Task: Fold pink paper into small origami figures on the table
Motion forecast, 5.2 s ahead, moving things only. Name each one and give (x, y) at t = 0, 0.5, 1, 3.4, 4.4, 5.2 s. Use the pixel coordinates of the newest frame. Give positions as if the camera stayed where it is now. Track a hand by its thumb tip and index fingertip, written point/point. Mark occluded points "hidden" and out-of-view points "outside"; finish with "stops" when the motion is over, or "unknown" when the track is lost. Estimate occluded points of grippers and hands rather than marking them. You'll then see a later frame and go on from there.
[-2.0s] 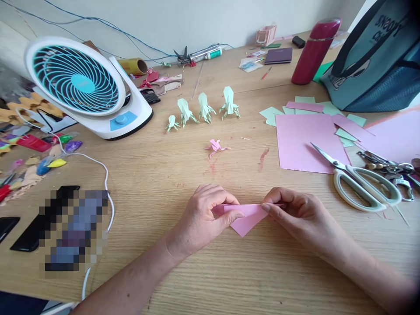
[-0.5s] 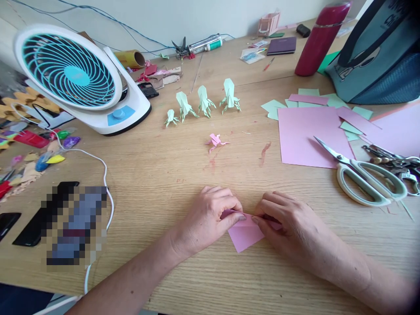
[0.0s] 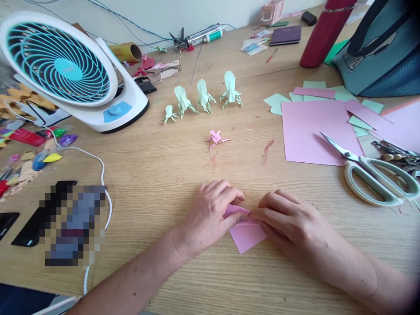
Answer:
folded pink paper triangle: (245, 231) (249, 232) (248, 231) (255, 227) (249, 228) (243, 227)
left hand: (249, 214)/(241, 206) (237, 235)/(250, 223) (236, 241)/(248, 224) (236, 244)/(250, 225) (236, 245)/(250, 224) (225, 256)/(234, 226)
right hand: (260, 219)/(258, 229) (260, 226)/(260, 237) (264, 226)/(257, 234) (294, 238)/(277, 237) (269, 253)/(251, 228) (270, 254)/(253, 234)

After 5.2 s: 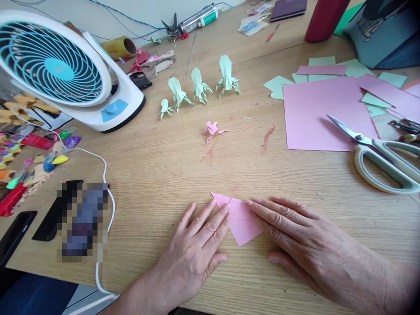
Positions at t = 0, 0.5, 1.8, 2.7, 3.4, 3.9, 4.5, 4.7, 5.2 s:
folded pink paper triangle: (241, 220) (243, 220) (253, 227) (237, 177) (234, 172) (231, 169) (233, 165) (234, 164) (244, 191)
left hand: (223, 249)/(233, 219) (230, 262)/(232, 218) (245, 225)/(252, 209) (255, 164)/(244, 171) (244, 151)/(227, 162) (234, 145)/(211, 162) (228, 149)/(228, 155) (221, 148)/(223, 154) (246, 165)/(241, 172)
right hand: (269, 247)/(252, 226) (284, 252)/(267, 212) (269, 222)/(275, 226) (241, 172)/(259, 189) (238, 182)/(264, 193) (242, 188)/(270, 198) (246, 186)/(276, 199) (262, 172)/(277, 202) (250, 177)/(240, 160)

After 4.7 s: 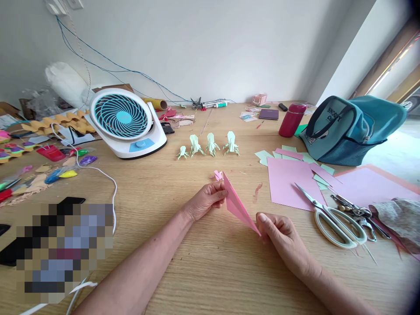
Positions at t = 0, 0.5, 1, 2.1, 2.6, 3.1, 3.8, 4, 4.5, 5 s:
folded pink paper triangle: (237, 206) (244, 227) (250, 210) (252, 220) (247, 225) (251, 220) (253, 217) (253, 217) (252, 214) (250, 220)
left hand: (230, 193)/(228, 197) (247, 207)/(242, 212) (245, 198)/(242, 210) (249, 204)/(242, 213) (248, 203)/(240, 211) (254, 211)/(249, 206) (254, 211)/(247, 211) (251, 209)/(249, 208) (248, 212)/(247, 208) (246, 209)/(247, 210)
right hand: (256, 214)/(266, 242) (250, 216)/(241, 204) (256, 211)/(257, 209) (250, 214)/(256, 223) (245, 220)/(251, 228) (250, 214)/(255, 223) (255, 212)/(256, 216) (257, 211)/(256, 214) (255, 213)/(256, 213) (257, 217)/(257, 214)

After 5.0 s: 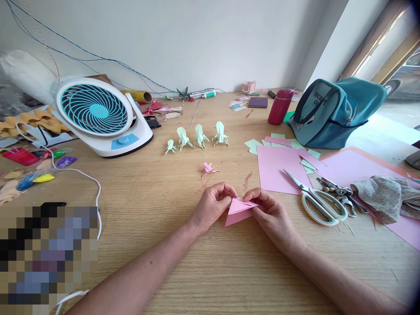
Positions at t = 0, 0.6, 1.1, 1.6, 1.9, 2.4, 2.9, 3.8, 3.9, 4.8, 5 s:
folded pink paper triangle: (239, 209) (238, 209) (241, 210) (241, 209) (240, 201) (245, 207) (243, 200) (239, 192) stops
left hand: (235, 198)/(236, 200) (242, 197)/(238, 200) (247, 204)/(244, 204) (245, 198)/(244, 204) (239, 190)/(240, 195) (247, 198)/(245, 201) (243, 193)/(240, 196) (232, 184)/(238, 196) (231, 185)/(240, 192) (237, 189)/(240, 194) (239, 189)/(239, 193)
right hand: (246, 206)/(245, 203) (247, 204)/(244, 208) (248, 203)/(245, 208) (247, 202)/(243, 199) (243, 203)/(244, 190) (245, 198)/(248, 202) (257, 189)/(246, 199) (240, 207)/(246, 220) stops

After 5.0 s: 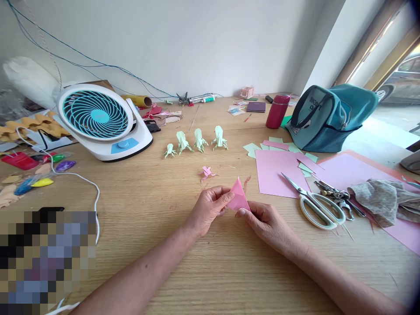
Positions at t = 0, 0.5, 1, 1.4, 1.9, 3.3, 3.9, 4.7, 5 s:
left hand: (238, 193)/(238, 197) (238, 194)/(237, 201) (231, 187)/(226, 195) (234, 190)/(228, 197) (234, 190)/(227, 198) (237, 194)/(231, 201) (241, 197)/(235, 202) (244, 200)/(240, 205) (245, 200)/(238, 207)
right hand: (237, 210)/(246, 224) (242, 204)/(245, 222) (244, 204)/(246, 216) (247, 200)/(248, 216) (249, 197)/(250, 217) (250, 196)/(251, 212) (248, 198)/(250, 214) (240, 208)/(249, 217) (240, 206)/(249, 215)

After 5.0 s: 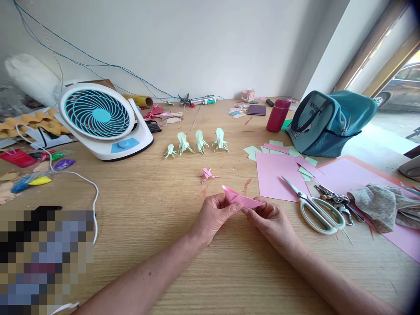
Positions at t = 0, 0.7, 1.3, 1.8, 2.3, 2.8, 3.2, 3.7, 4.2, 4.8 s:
right hand: (241, 208)/(250, 219) (240, 212)/(246, 219) (241, 208)/(252, 216) (242, 209)/(253, 215) (247, 202)/(250, 220) (240, 210)/(250, 220) (240, 210)/(246, 216) (238, 213)/(248, 220) stops

